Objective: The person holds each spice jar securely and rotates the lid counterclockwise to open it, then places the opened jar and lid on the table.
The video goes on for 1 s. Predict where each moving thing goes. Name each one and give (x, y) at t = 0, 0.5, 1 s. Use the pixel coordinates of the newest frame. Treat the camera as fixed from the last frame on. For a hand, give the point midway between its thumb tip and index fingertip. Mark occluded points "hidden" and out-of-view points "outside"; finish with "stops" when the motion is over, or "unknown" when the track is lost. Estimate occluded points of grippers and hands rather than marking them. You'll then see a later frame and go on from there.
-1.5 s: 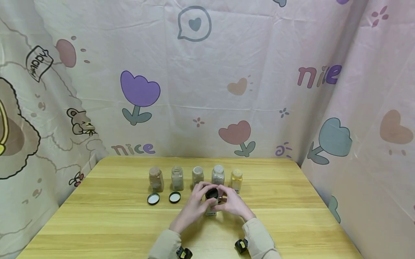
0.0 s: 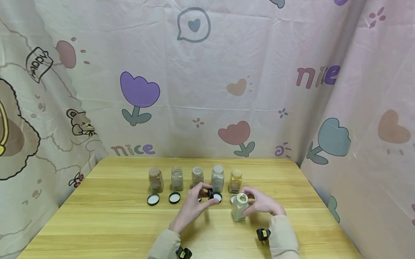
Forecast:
glass jar of pale green spice: (240, 208) (251, 201) (254, 186)
black jar lid: (210, 194) (213, 200) (228, 208)
left hand: (212, 197) (214, 203) (230, 211)
right hand: (238, 210) (248, 203) (252, 186)

